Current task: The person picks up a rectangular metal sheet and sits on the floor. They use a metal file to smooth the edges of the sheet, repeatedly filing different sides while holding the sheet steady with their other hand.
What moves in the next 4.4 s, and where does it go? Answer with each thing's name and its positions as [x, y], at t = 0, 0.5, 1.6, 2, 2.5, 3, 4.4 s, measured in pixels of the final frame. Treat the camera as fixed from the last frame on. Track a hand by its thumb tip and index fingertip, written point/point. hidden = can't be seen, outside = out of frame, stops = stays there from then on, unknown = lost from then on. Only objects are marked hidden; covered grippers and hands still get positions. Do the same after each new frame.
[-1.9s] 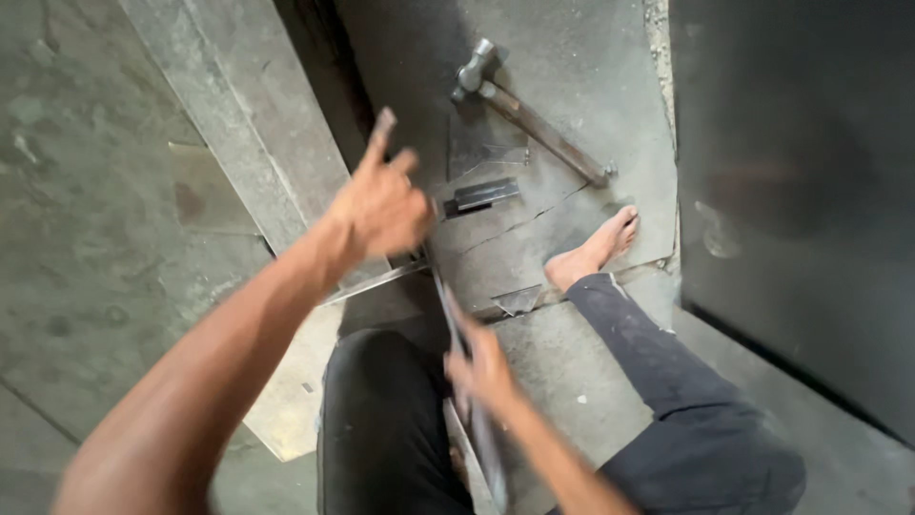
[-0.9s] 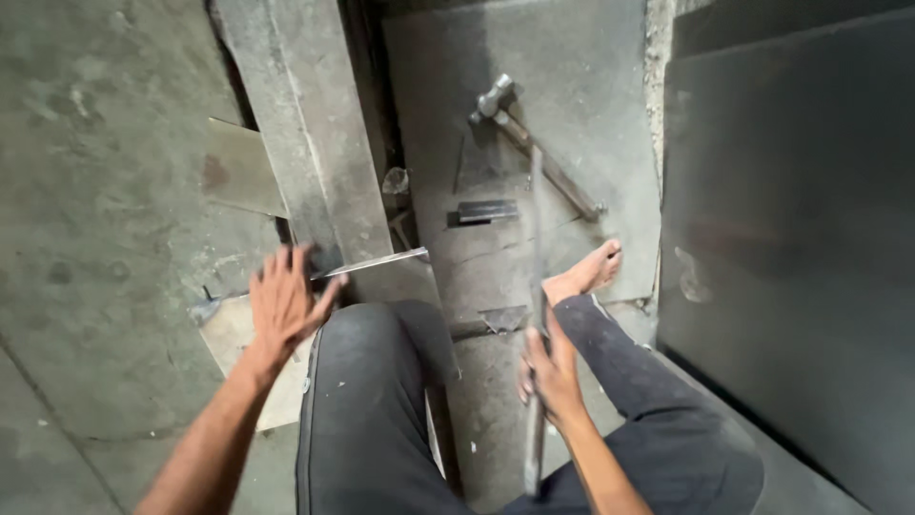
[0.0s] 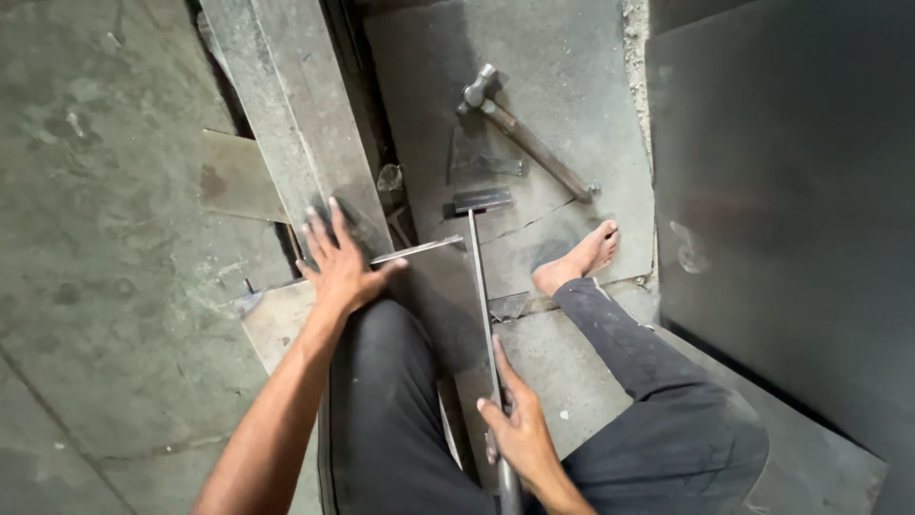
long metal file: [490, 358] [465, 348] [526, 350] [489, 285] [523, 341] [478, 286] [461, 196]
left hand: [407, 264]/[329, 192] [424, 266]/[336, 196] [469, 228]/[479, 198] [464, 194]/[424, 212] [473, 213]/[431, 231] [460, 190]/[421, 205] [324, 85]/[329, 84]
right hand: [478, 399]/[492, 335] [451, 340]/[465, 283] [518, 354]/[513, 310] [507, 345]/[494, 290] [528, 378]/[516, 318] [497, 352]/[493, 295] [474, 262]/[472, 186]

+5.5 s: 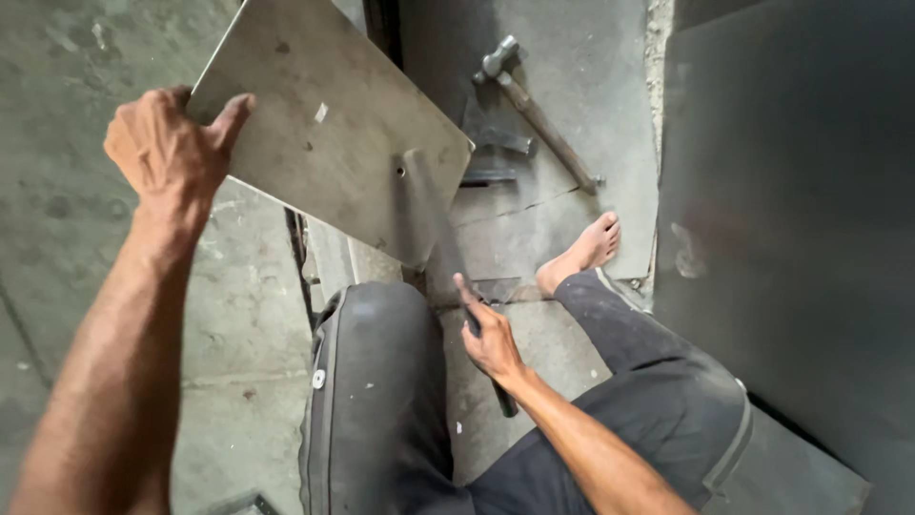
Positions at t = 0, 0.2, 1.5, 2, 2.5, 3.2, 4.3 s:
long metal file: [459, 279] [525, 255] [493, 383] [471, 366] [460, 275] [461, 286] [454, 310]
rectangular metal sheet with hole: [332, 129] [330, 157] [347, 135] [341, 131] stops
left hand: [245, 123]/[194, 133] [268, 129]/[224, 123] [382, 78]/[342, 24] [381, 83]/[341, 30] stops
right hand: [478, 322]/[475, 273] [503, 316]/[523, 263] [471, 420]/[496, 353] [457, 377]/[471, 319] [448, 322]/[469, 279] [445, 314]/[468, 273] [449, 338]/[467, 300]

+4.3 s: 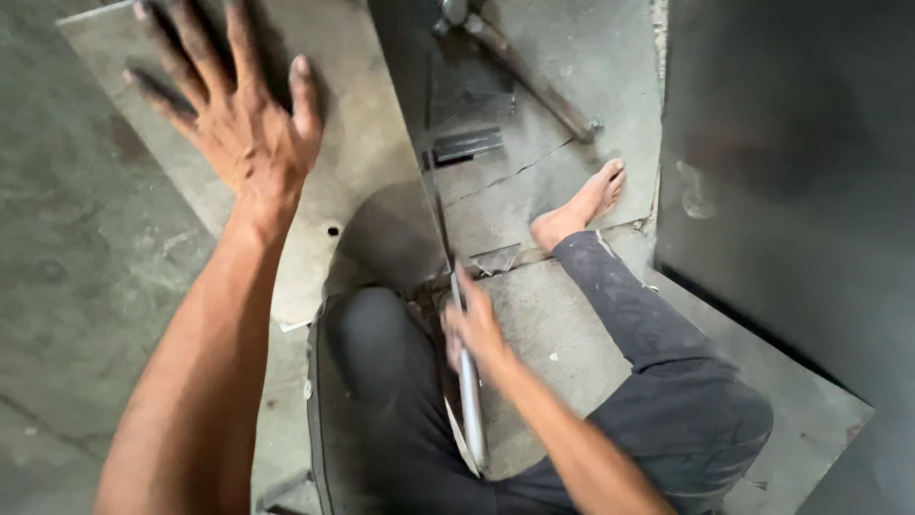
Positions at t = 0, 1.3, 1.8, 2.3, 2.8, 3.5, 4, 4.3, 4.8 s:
long metal file: [456, 300] [457, 286] [469, 360] [444, 298] [438, 337] [502, 370] [454, 272] [452, 265] [497, 295]
right hand: [457, 334]/[467, 284] [452, 331]/[465, 280] [465, 355]/[467, 382] [453, 308]/[455, 340] [437, 313]/[436, 334] [496, 392]/[495, 322] [448, 316]/[455, 258] [451, 309]/[461, 258] [482, 320]/[491, 261]

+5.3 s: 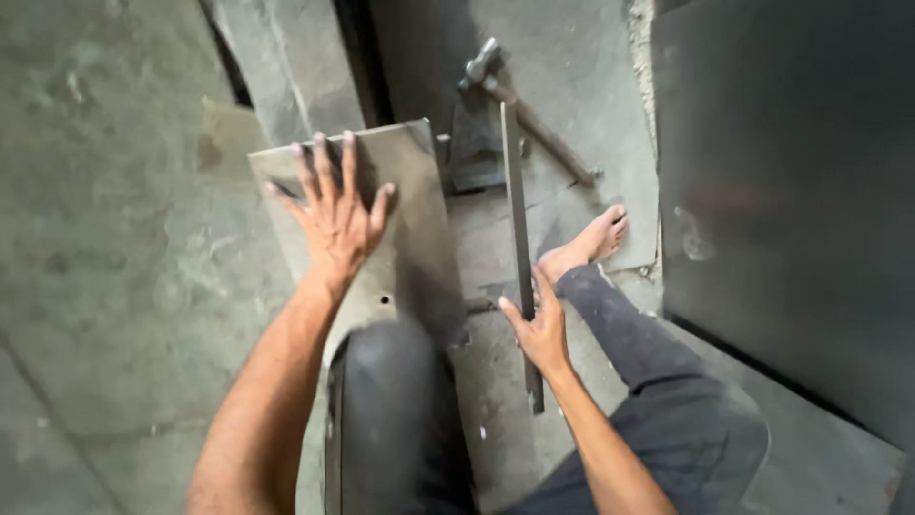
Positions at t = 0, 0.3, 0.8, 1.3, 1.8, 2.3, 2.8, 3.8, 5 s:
long metal file: [522, 257] [477, 261] [445, 185] [458, 251] [452, 237] [438, 200] [467, 296] [491, 299] [474, 277]
rectangular metal sheet with hole: [365, 240] [377, 271] [366, 267] stops
left hand: [389, 178]/[339, 119] [396, 209]/[368, 165] [422, 162]/[393, 108] [451, 194]/[413, 138] [443, 188]/[402, 134] [438, 193]/[398, 138] [455, 214]/[416, 150] [447, 158]/[415, 175] [433, 153]/[399, 172]
right hand: [505, 308]/[530, 271] [481, 293]/[498, 253] [460, 249]/[470, 212] [476, 298]/[487, 283] [477, 302]/[486, 282] [469, 292]/[477, 274] [462, 305]/[474, 290] [500, 352]/[493, 299] [472, 311]/[468, 248]

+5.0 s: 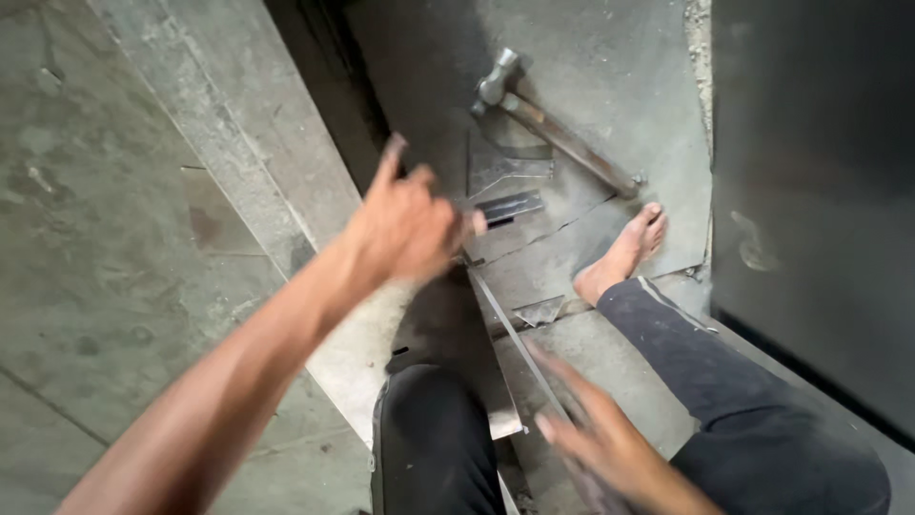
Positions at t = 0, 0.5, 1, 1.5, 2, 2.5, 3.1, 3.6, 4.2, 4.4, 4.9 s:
long metal file: [532, 369] [503, 346] [470, 348] [499, 317] [520, 368] [642, 289] [639, 272] [551, 267] [525, 267] [588, 279] [569, 276]
left hand: [465, 213]/[424, 228] [467, 190]/[423, 206] [460, 224]/[452, 218] [461, 177]/[433, 177] [463, 223]/[424, 236] [446, 214]/[453, 220] [472, 239]/[479, 235] [460, 216]/[460, 237] [441, 267]/[461, 219] [441, 269]/[477, 216] [440, 268]/[465, 219]
right hand: [535, 411]/[523, 341] [510, 405]/[504, 339] [474, 422]/[479, 359] [493, 373]/[499, 305] [527, 398]/[508, 321] [697, 373]/[609, 271] [756, 360]/[696, 291] [638, 355]/[624, 288] [595, 345]/[575, 296] [636, 355]/[624, 305] [629, 368]/[611, 313]

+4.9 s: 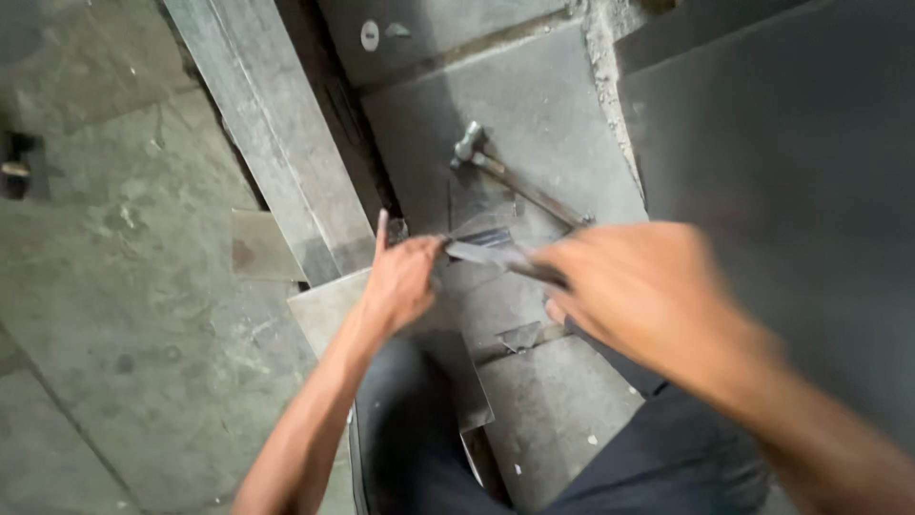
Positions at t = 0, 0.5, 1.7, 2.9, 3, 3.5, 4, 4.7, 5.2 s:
long metal file: [508, 260] [468, 262] [478, 270] [506, 273] [480, 272] [515, 266] [516, 259] [480, 267] [505, 270]
left hand: [420, 274]/[439, 237] [417, 276]/[434, 233] [416, 266]/[440, 234] [416, 275]/[441, 235] [415, 264]/[433, 233] [417, 269]/[441, 236] [424, 247]/[449, 207] [416, 272]/[439, 246] [417, 280]/[443, 247]
right hand: [530, 293]/[517, 258] [502, 292]/[491, 269] [538, 303]/[507, 270] [516, 315]/[493, 277] [516, 303]/[496, 266] [547, 308]/[535, 275] [538, 294]/[536, 260] [525, 312]/[498, 274] [522, 306]/[500, 271]

